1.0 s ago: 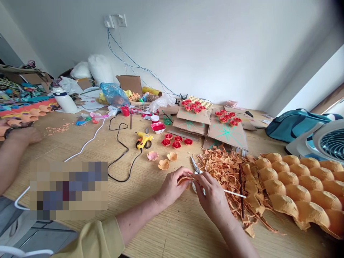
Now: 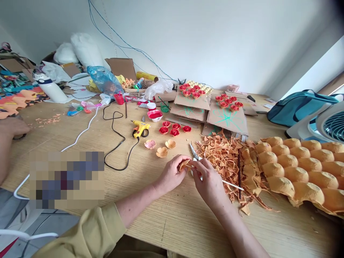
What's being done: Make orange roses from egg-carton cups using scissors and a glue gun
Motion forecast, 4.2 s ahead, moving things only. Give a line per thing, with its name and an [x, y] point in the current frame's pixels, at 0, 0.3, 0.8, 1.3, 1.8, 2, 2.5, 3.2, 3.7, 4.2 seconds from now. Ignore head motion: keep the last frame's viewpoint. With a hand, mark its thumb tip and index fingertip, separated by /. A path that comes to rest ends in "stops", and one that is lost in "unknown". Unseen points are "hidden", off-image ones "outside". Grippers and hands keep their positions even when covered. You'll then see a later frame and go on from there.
thin white stick: [224, 181] [225, 180] [225, 179] [225, 176] [226, 174] [225, 175] stops
left hand: [185, 168]/[191, 161] [186, 167]/[191, 162] [188, 166]/[188, 166] [190, 166]/[188, 166] [191, 165]/[187, 167] [190, 166]/[188, 166] [189, 166]/[188, 166] stops

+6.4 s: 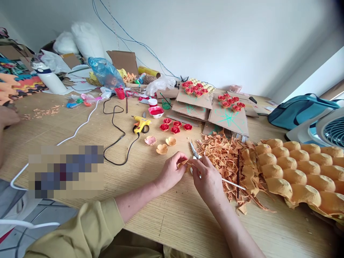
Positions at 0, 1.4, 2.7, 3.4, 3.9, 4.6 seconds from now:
thin white stick: [224, 180] [225, 175] [221, 175] stops

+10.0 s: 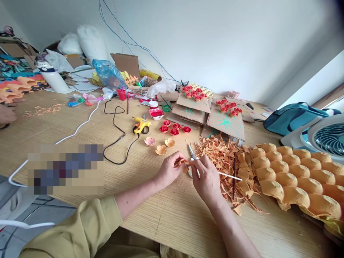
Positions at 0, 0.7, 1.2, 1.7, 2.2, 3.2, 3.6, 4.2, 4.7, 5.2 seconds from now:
orange egg-carton petal cup: [183, 163] [183, 162] [182, 162] [177, 165] [177, 166] [176, 166] [176, 166] [177, 165] [176, 155] [176, 154]
pink egg-carton petal cup: [149, 141] [149, 141] [149, 141] [149, 141] [149, 141] [150, 141] [151, 136] [153, 136] [156, 137] [172, 153]
thin white stick: [220, 173] [218, 175] [218, 173] [227, 176] [228, 180] [224, 180] [213, 178] [211, 175] [207, 167] [221, 171]
left hand: [186, 163]/[186, 164] [187, 162]/[185, 162] [184, 164]/[185, 162] [176, 164]/[181, 164] [177, 162]/[179, 159] [153, 143]/[152, 140] [153, 137]/[153, 129] [157, 138]/[156, 129] [159, 139]/[158, 129] [175, 158]/[178, 147]
right hand: [193, 165]/[188, 166] [193, 164]/[188, 162] [192, 165]/[187, 164] [200, 164]/[196, 165] [201, 161]/[200, 162] [200, 159]/[198, 161] [183, 166]/[184, 166] [183, 163]/[186, 170] [182, 150]/[184, 154] [196, 156]/[194, 157]

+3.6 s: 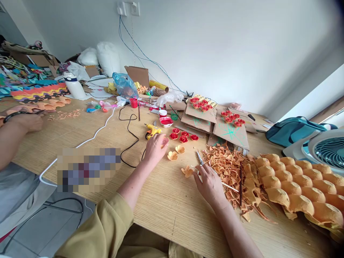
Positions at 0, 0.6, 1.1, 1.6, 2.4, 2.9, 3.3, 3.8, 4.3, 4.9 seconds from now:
orange egg-carton petal cup: [187, 171] [188, 171] [186, 161] [188, 160] [190, 157] stops
pink egg-carton petal cup: [164, 142] [167, 142] [169, 143] [185, 158] [193, 167] [191, 169] stops
thin white stick: [223, 183] [220, 180] [217, 173] [231, 176] [226, 183] [225, 183] [224, 183] [224, 180] [225, 179] [226, 178]
left hand: [166, 143]/[166, 136] [170, 144]/[170, 136] [172, 145]/[172, 136] [187, 164]/[190, 153] [192, 173]/[197, 166] [188, 169]/[195, 167] [190, 169]/[194, 169] [191, 169]/[194, 166] [191, 168]/[193, 167] [192, 168]/[191, 169]
right hand: [194, 171]/[195, 171] [194, 168]/[196, 175] [192, 157]/[194, 160] [207, 162]/[205, 164] [199, 169]/[194, 167] [197, 171]/[192, 169] [197, 171]/[193, 171] [195, 170]/[191, 169] [195, 170]/[193, 172] [195, 170]/[192, 171]

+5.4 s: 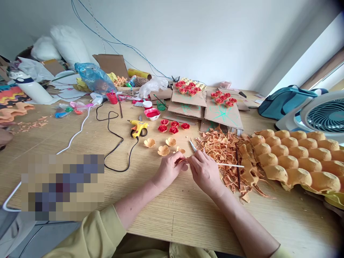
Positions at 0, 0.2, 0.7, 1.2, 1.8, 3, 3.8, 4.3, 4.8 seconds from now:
thin white stick: [221, 164] [219, 164] [219, 164] [219, 164] [217, 164] [222, 167] [219, 171] [221, 172] [221, 167]
left hand: [185, 161]/[186, 163] [184, 160]/[185, 162] [184, 159]/[185, 161] [185, 160]/[186, 162] [184, 159]/[186, 160] [181, 155]/[187, 152] [184, 162]/[190, 157] [183, 162]/[187, 159] [187, 161]/[185, 160]

